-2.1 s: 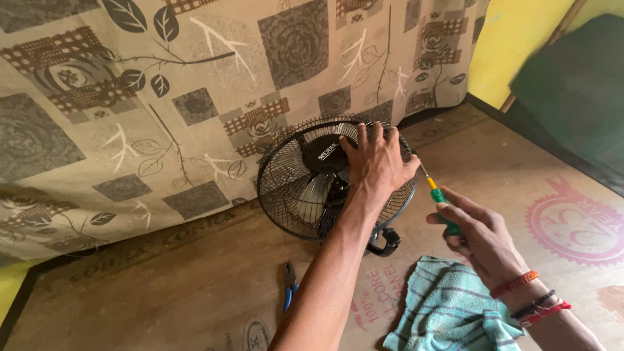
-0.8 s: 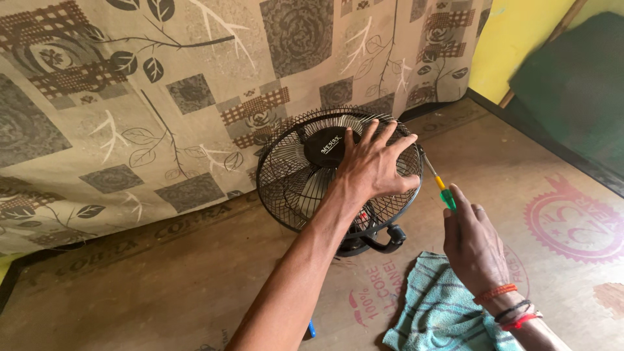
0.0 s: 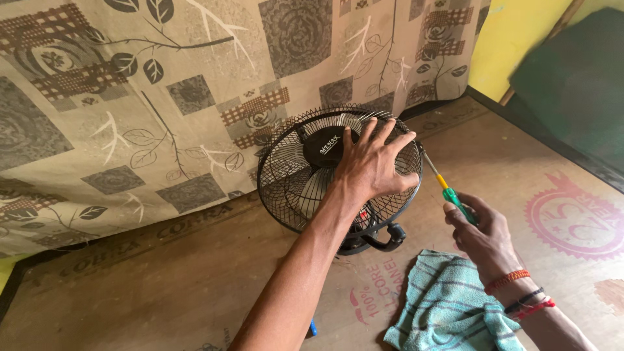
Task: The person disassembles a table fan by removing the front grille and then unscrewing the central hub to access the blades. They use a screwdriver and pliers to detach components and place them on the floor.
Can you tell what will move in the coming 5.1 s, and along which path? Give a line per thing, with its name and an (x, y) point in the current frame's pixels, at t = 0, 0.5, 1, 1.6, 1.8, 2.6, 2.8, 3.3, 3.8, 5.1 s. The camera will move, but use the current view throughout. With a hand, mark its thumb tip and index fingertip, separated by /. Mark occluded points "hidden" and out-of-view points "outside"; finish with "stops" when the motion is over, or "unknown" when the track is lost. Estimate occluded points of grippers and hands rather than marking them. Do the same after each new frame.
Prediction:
green-handled screwdriver with yellow collar: (448, 192) (444, 195) (447, 194) (440, 194) (439, 195) (439, 195) (440, 194) (434, 194) stops
right hand: (449, 206)/(449, 198) (454, 206)/(449, 193) (465, 201)/(448, 201) (447, 205)/(434, 200) (446, 207)/(436, 203) (445, 210)/(439, 201) (456, 204)/(440, 203) (447, 205)/(425, 212) (456, 201)/(432, 209) (443, 214)/(434, 210)

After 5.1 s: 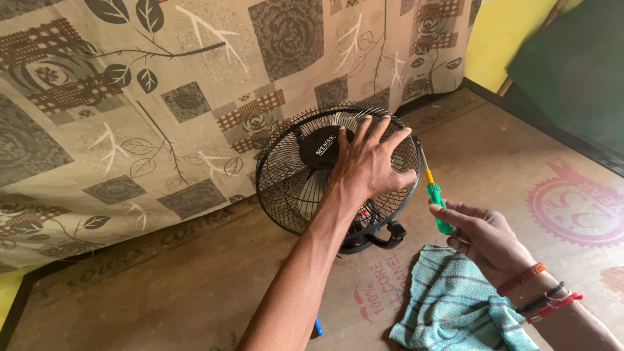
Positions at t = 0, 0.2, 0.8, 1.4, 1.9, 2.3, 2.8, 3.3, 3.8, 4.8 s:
right hand: (441, 208)/(433, 205) (442, 207)/(433, 208) (449, 212)/(434, 206) (448, 213)/(427, 218) (452, 209)/(437, 214) (453, 213)/(432, 209) (447, 215)/(439, 209) (453, 214)/(441, 212) (455, 212)/(434, 211) (468, 203)/(445, 200)

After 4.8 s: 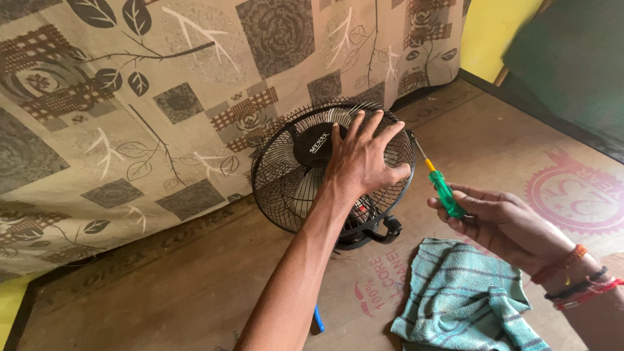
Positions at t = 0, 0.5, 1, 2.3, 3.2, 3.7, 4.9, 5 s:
right hand: (463, 194)/(441, 192) (448, 206)/(444, 201) (457, 205)/(438, 200) (450, 213)/(430, 202) (446, 209)/(445, 199) (453, 197)/(432, 205) (439, 214)/(438, 211) (443, 212)/(439, 210)

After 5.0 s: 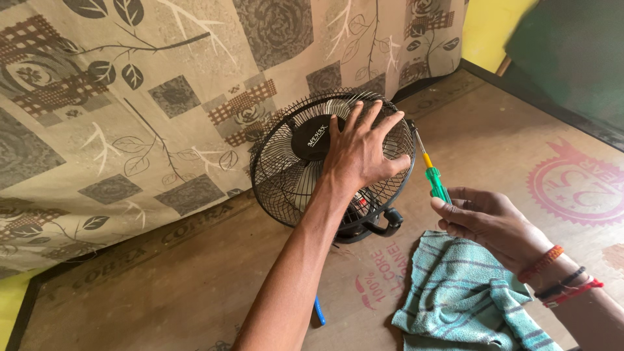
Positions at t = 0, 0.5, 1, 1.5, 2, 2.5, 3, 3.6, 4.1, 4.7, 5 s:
green-handled screwdriver with yellow collar: (431, 172) (442, 168) (439, 171) (433, 172) (435, 171) (432, 171) (436, 171) (434, 169) (444, 169) (439, 170) (436, 170)
right hand: (443, 204)/(439, 202) (470, 187)/(452, 181) (445, 203)/(451, 179) (458, 200)/(448, 183) (453, 202)/(450, 190) (457, 201)/(449, 186) (454, 200)/(450, 190) (449, 204)/(446, 190) (465, 188)/(449, 193) (456, 203)/(456, 174) (452, 203)/(452, 188)

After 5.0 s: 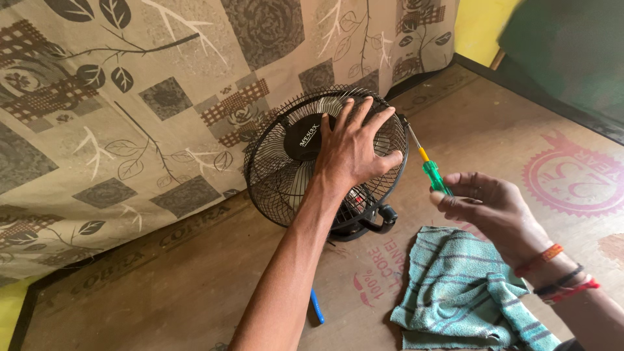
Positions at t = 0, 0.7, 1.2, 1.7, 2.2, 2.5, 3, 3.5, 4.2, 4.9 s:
right hand: (446, 198)/(446, 183) (457, 187)/(439, 189) (446, 195)/(447, 188) (446, 199)/(435, 180) (448, 194)/(432, 187) (447, 194)/(438, 178) (448, 195)/(443, 179) (456, 183)/(441, 179) (451, 187)/(437, 183) (450, 191)/(437, 182)

